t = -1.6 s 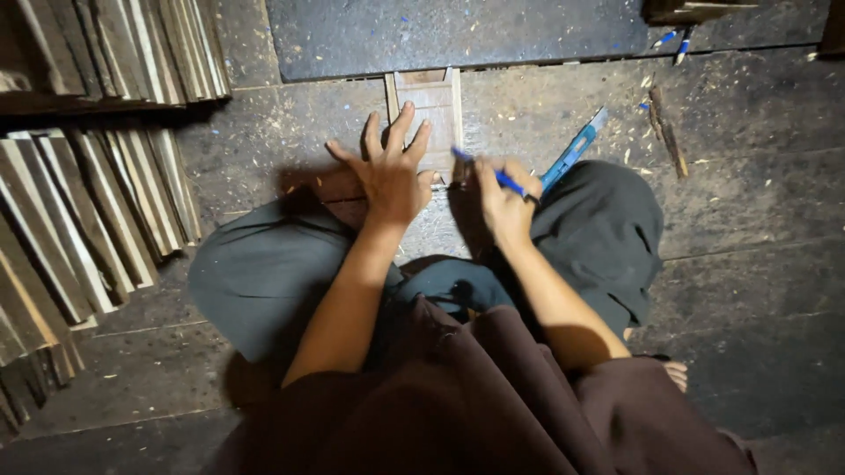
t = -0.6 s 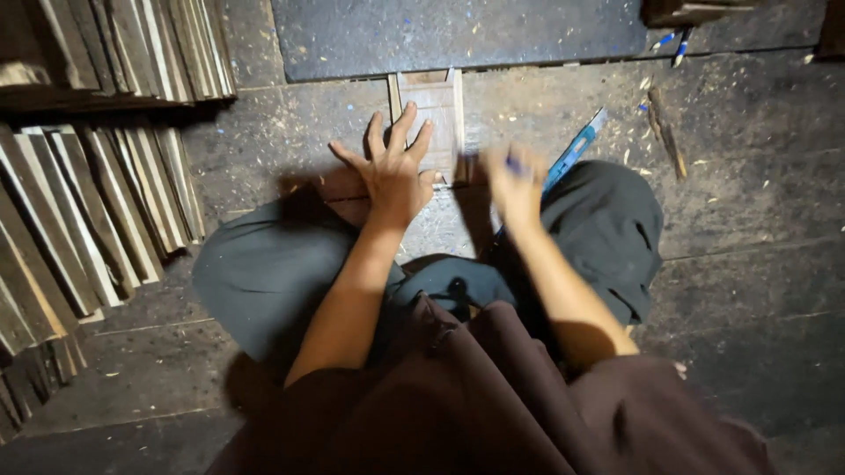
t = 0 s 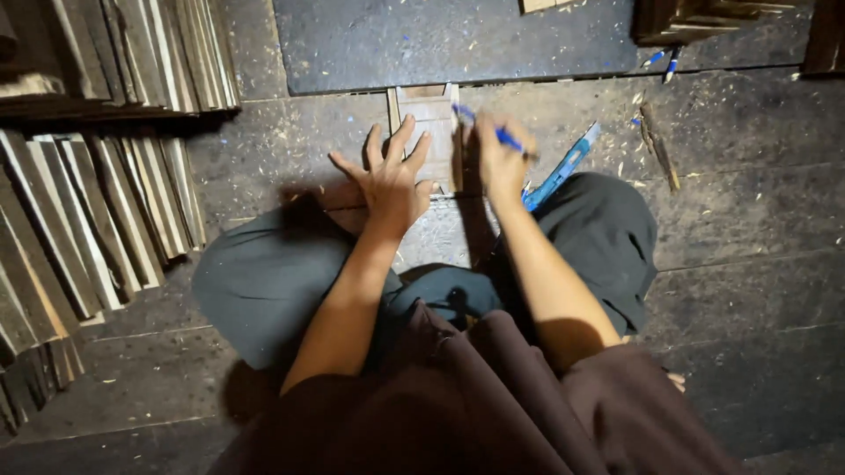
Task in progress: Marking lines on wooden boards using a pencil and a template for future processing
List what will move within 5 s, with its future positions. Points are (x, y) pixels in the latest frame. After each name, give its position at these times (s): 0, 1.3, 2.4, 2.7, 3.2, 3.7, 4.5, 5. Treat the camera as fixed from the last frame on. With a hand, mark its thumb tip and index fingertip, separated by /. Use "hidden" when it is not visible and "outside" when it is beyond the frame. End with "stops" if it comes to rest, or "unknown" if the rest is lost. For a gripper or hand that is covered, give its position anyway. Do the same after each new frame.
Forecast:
blue pencil: (496, 132) (398, 127) (401, 174) (404, 204) (402, 180) (500, 165) (451, 97) (466, 35)
left hand: (426, 189)/(427, 142) (404, 106)/outside (400, 88)/outside (397, 94)/outside (392, 86)/outside (413, 118)/(421, 111) (424, 182)/(418, 128) (412, 149)/(416, 122)
right hand: (478, 118)/(478, 132) (396, 150)/(393, 141) (394, 193)/(392, 163) (407, 218)/(399, 190) (408, 205)/(398, 176) (477, 157)/(481, 156) (422, 95)/(427, 96) (446, 60)/(443, 56)

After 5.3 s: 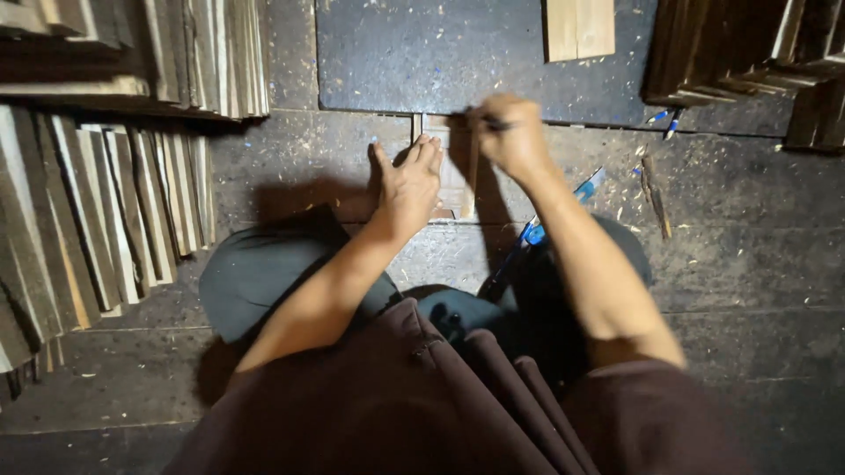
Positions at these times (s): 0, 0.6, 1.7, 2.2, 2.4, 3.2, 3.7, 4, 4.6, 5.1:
blue pencil: (490, 121) (478, 97) (462, 257) (448, 277) (458, 263) (459, 260) (443, 268) (459, 265) (498, 191) (512, 155)
left hand: (385, 147)/(421, 141) (427, 180)/(437, 148) (434, 201)/(440, 155) (431, 196)/(436, 153) (431, 194)/(435, 152) (430, 195)/(437, 153) (430, 190)/(437, 148) (430, 193)/(437, 153) stops
right hand: (487, 117)/(475, 129) (451, 103)/(459, 112) (448, 245)/(446, 244) (437, 264)/(433, 264) (446, 253)/(442, 249) (449, 248)/(443, 245) (441, 257)/(438, 257) (448, 255)/(447, 252) (488, 176)/(489, 182) (495, 135)/(497, 136)

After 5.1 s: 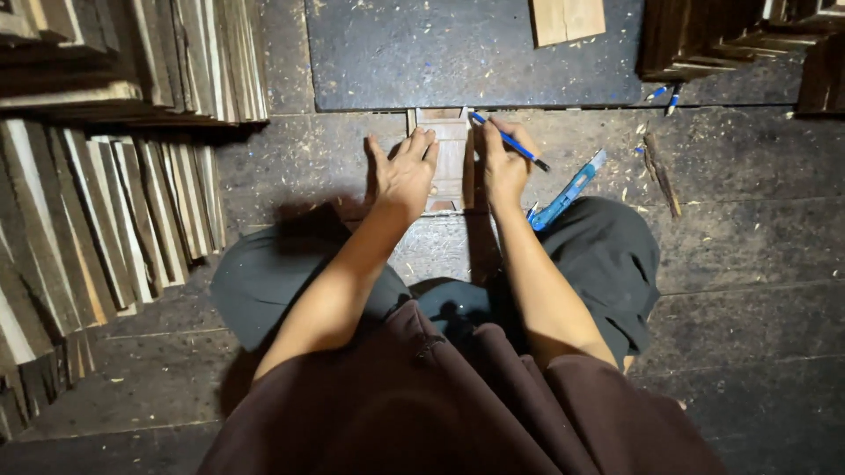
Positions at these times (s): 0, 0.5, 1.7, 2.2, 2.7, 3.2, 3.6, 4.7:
blue pencil: (508, 140) (501, 252) (459, 217) (520, 174) (602, 174) (618, 163) (586, 168) (791, 139)
notched wooden template: (442, 160) (446, 160) (442, 161) (497, 163) stops
small wooden board: (442, 160) (442, 160) (442, 160) (444, 162) (433, 198) (181, 389) (138, 341) (135, 319)
left hand: (431, 191)/(435, 148) (432, 178)/(438, 145) (425, 131)/(415, 101) (470, 193)/(427, 148) (452, 239)/(414, 164) (221, 439)/(135, 384) (185, 365)/(118, 333) (178, 318)/(156, 312)
right hand: (490, 122)/(492, 123) (471, 240)/(470, 239) (431, 209)/(442, 180) (497, 181)/(524, 165) (575, 174)/(586, 162) (582, 165)/(592, 158) (565, 172)/(565, 170) (738, 131)/(769, 122)

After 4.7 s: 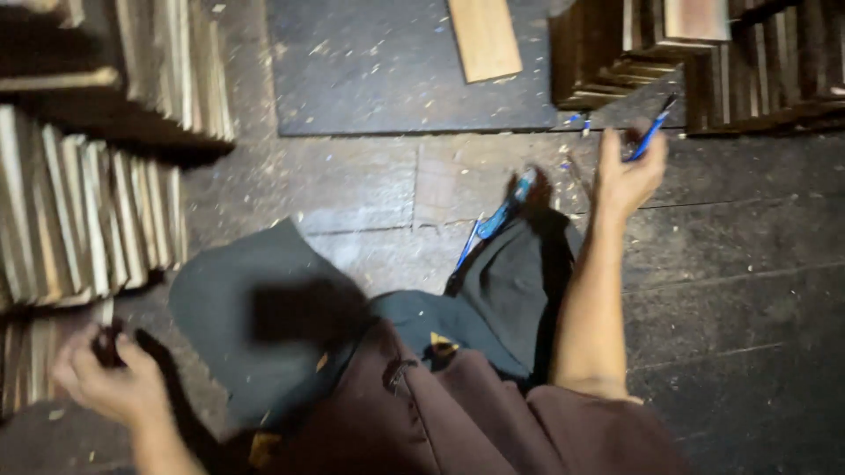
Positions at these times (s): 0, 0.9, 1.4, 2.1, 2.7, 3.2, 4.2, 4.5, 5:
blue pencil: (650, 133) (620, 139) (454, 236) (441, 190) (448, 190) (416, 206) (413, 199) (420, 179) (419, 193)
small wooden board: (73, 336) (66, 358) stops
small wooden board with reddish streak: (696, 17) (656, 28) (435, 131) (363, 163) (367, 183) (359, 189) (360, 179) (349, 153) (381, 160)
left hand: (119, 333)/(96, 327) (333, 203)/(330, 184) (360, 178)/(364, 137) (330, 138)/(346, 143) (349, 197)/(365, 189) (364, 242)/(343, 184) (366, 241)/(359, 189) (343, 206)/(340, 187) (351, 200)/(344, 190)
right hand: (612, 131)/(632, 123) (707, 69)/(649, 78) (480, 188)/(444, 172) (405, 199)/(413, 184) (409, 196)/(414, 174) (393, 221)/(399, 206) (397, 213)/(394, 200) (395, 192)/(394, 182) (392, 187)/(401, 190)

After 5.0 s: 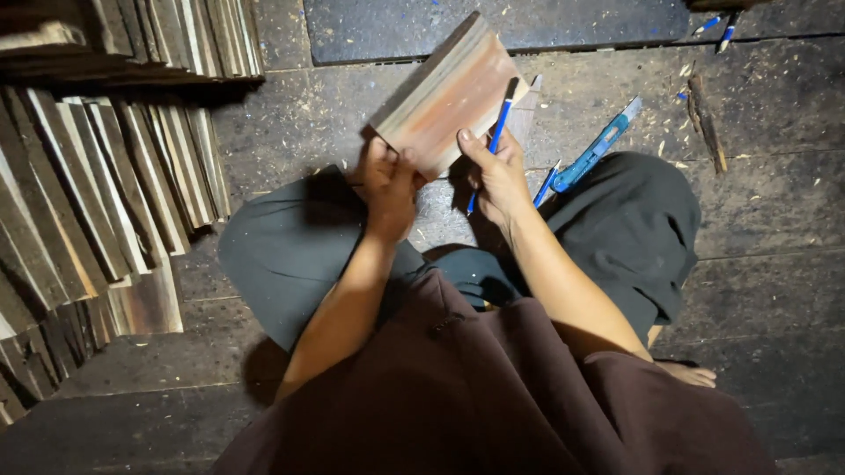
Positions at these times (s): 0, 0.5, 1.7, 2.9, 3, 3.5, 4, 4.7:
blue pencil: (494, 142) (502, 121) (491, 133) (449, 144) (449, 144) (447, 144) (446, 142) (558, 126)
notched wooden template: (526, 108) (526, 108) (458, 138) (415, 115) (414, 115) (414, 117) (413, 120) (412, 125)
small wooden board with reddish streak: (449, 98) (440, 123) (417, 119) stops
left hand: (410, 147)/(401, 132) (412, 151)/(403, 133) (416, 173)/(380, 116) (411, 163)/(395, 113) (410, 162)/(396, 112) (409, 162)/(394, 113) (422, 180)/(393, 110) (401, 155)/(387, 113)
right hand: (461, 134)/(471, 136) (464, 136)/(476, 116) (442, 163)/(492, 123) (432, 165)/(448, 125) (432, 165)/(447, 125) (430, 165)/(447, 125) (429, 166)/(447, 125) (560, 104)/(529, 111)

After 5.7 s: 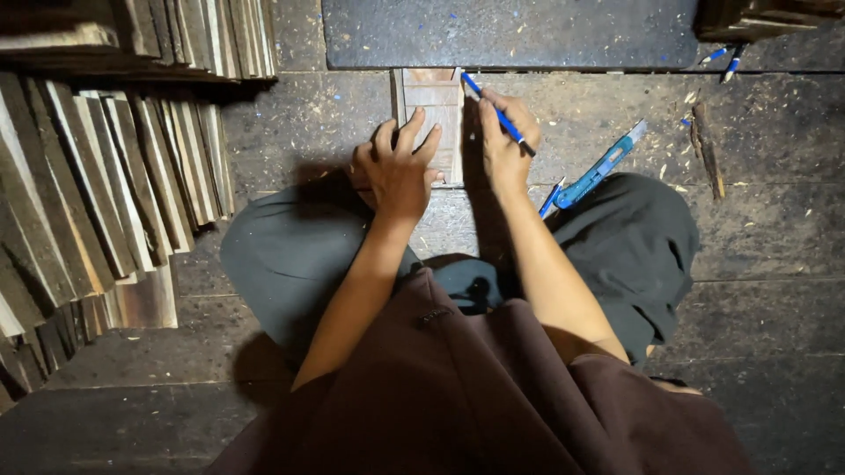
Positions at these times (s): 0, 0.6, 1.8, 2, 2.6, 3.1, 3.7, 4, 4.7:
blue pencil: (498, 113) (498, 191) (498, 215) (456, 223) (399, 127) (406, 194) (403, 142) (405, 168) hidden
left hand: (436, 179)/(437, 132) (436, 177)/(437, 133) (433, 172)/(435, 133) (415, 114)/(409, 108) (422, 110)/outside (425, 107)/outside (428, 107)/outside (419, 98)/outside (412, 96)/outside
right hand: (483, 103)/(482, 96) (483, 177)/(482, 177) (478, 211)/(476, 220) (443, 217)/(436, 208) (395, 134)/(398, 144) (418, 194)/(405, 187) (397, 177)/(396, 149) (413, 192)/(403, 168) (395, 149)/(393, 131)

